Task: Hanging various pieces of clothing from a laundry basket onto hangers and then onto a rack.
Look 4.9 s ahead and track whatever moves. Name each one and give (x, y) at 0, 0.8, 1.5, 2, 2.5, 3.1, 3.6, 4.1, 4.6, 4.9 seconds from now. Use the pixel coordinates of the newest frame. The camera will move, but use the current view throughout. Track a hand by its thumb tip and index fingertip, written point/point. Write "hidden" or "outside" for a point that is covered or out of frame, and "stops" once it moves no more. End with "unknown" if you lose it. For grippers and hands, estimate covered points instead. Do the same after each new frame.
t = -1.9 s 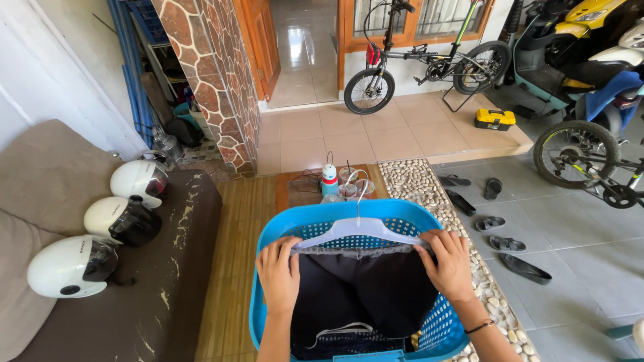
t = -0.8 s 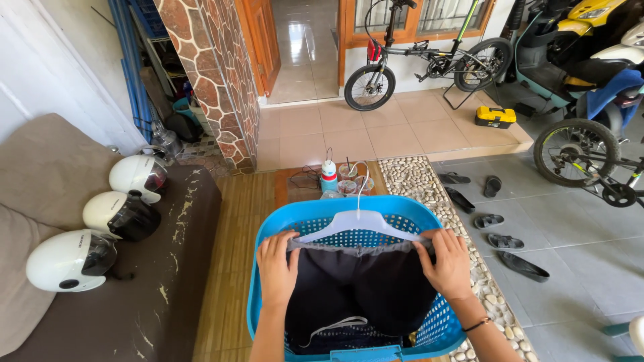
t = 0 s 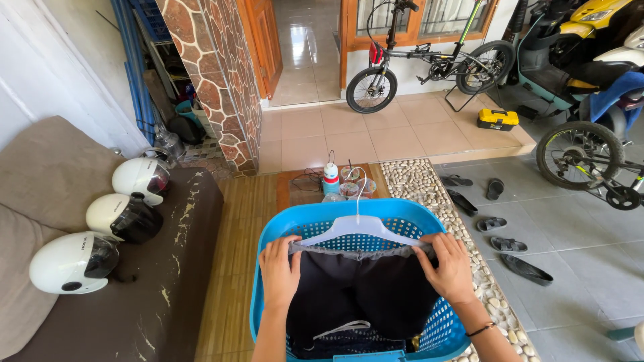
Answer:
black shorts with grey waistband: (359, 292) (369, 291) (120, 230) outside outside hidden hidden hidden hidden hidden
white plastic hanger: (357, 225) (339, 218) outside outside hidden hidden hidden hidden hidden hidden
left hand: (300, 251)/(297, 240) (277, 245)/(271, 232) outside outside unknown
right hand: (416, 249)/(425, 244) (440, 251)/(434, 228) (175, 108)/(165, 85) outside unknown

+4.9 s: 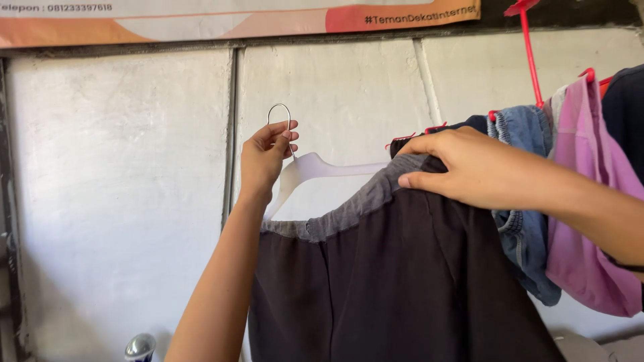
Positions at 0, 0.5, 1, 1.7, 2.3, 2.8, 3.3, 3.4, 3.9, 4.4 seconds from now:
black shorts with grey waistband: (387, 277) (385, 194) (373, 155) (361, 118) (343, 135) (332, 126) hidden hidden hidden hidden
white plastic hanger: (306, 167) (339, 57) (338, 32) (336, 6) (317, 17) hidden hidden hidden hidden hidden
left hand: (287, 130)/(295, 124) (317, 118)/(305, 96) (341, 128)/(331, 93) (322, 142)/(321, 114) (330, 126)/(307, 105) (352, 181)/(337, 139) (412, 355)/(421, 343) outside outside outside
right hand: (398, 181)/(391, 158) (415, 57)/(422, 37) unknown

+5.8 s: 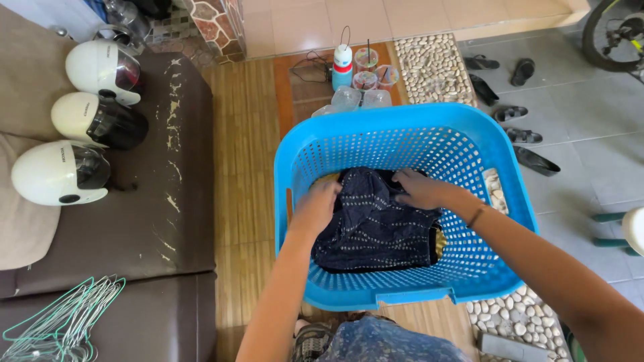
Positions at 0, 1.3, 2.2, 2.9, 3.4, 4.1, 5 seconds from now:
navy shorts with white dotted stripes: (372, 223) (365, 247) (370, 210) (368, 213) (365, 240) (368, 213) (400, 207)
left hand: (333, 195)/(337, 189) (332, 206)/(330, 200) (329, 208)/(327, 199) (328, 210)/(325, 202) (330, 208)/(326, 200) (329, 211)/(325, 203) (370, 213)/(366, 199)
right hand: (395, 201)/(394, 184) (387, 259)/(367, 242) (379, 203)/(378, 184) (369, 223)/(374, 201) (387, 257)/(378, 218) (366, 201)/(369, 169) (421, 187)/(406, 175)

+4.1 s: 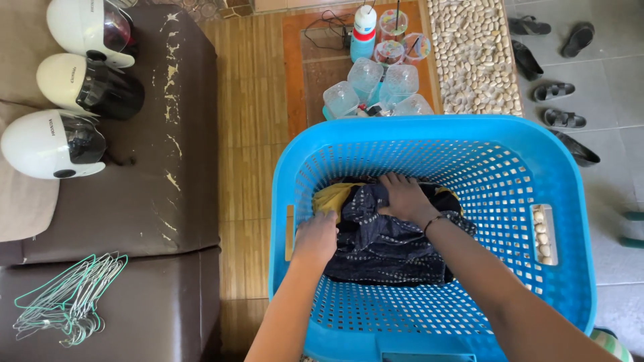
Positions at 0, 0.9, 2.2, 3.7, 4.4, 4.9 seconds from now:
navy shorts with white dotted stripes: (380, 236) (419, 264) outside outside (188, 361) outside
left hand: (335, 230)/(331, 220) (384, 258)/(380, 235) outside outside outside outside
right hand: (377, 213)/(383, 176) (457, 272)/(435, 245) outside/(36, 326) (217, 321)/(208, 309) (252, 326)/(226, 323) outside

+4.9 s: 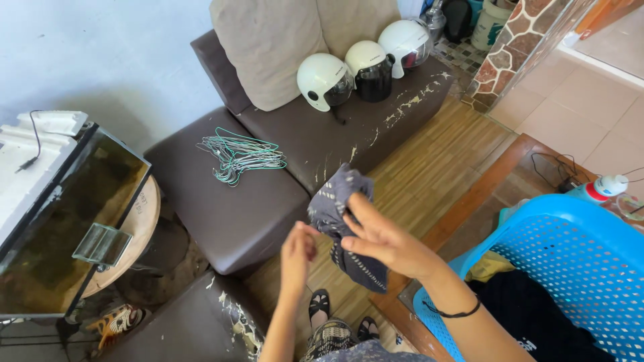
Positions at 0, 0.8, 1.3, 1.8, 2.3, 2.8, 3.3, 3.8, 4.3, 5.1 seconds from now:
navy shorts with white dotted stripes: (345, 221) (373, 198) (308, 222) (359, 258) (367, 268) (299, 226) (237, 247) (267, 232) (256, 235) (254, 184)
left hand: (299, 227)/(315, 233) (266, 218)/(275, 215) (181, 199)/(245, 169) (336, 220)/(387, 213) (354, 232)/(373, 227) (213, 233)/(232, 225) (276, 232)/(279, 216) (225, 244)/(211, 245) (203, 235)/(195, 236) (249, 189)/(242, 191)
right hand: (350, 241)/(346, 185) (459, 195)/(481, 147) (452, 212)/(462, 214) (346, 241)/(336, 236) (362, 250)/(353, 243) (402, 192)/(395, 187) (274, 217)/(273, 193) (304, 166)/(295, 163) (278, 182)/(287, 177) (302, 183)/(300, 182)

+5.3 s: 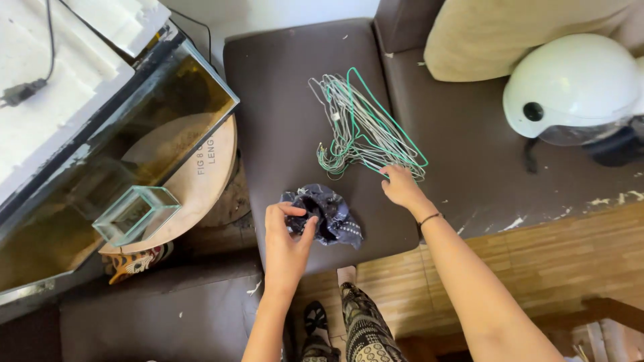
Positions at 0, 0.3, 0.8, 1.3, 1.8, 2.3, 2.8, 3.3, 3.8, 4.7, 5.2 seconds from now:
navy shorts with white dotted stripes: (325, 213) (317, 197) (313, 197) (311, 220) outside hidden outside outside outside outside outside
green wire hanger: (377, 119) (377, 119) (367, 115) (413, 119) (295, 301) hidden outside outside hidden outside outside
left hand: (315, 218)/(300, 212) (312, 207)/(304, 200) (312, 205)/(306, 195) (294, 240)/(282, 219) outside unknown
right hand: (381, 182)/(379, 172) (367, 163)/(367, 151) (374, 144)/(370, 132) (424, 151)/(430, 145) outside unknown

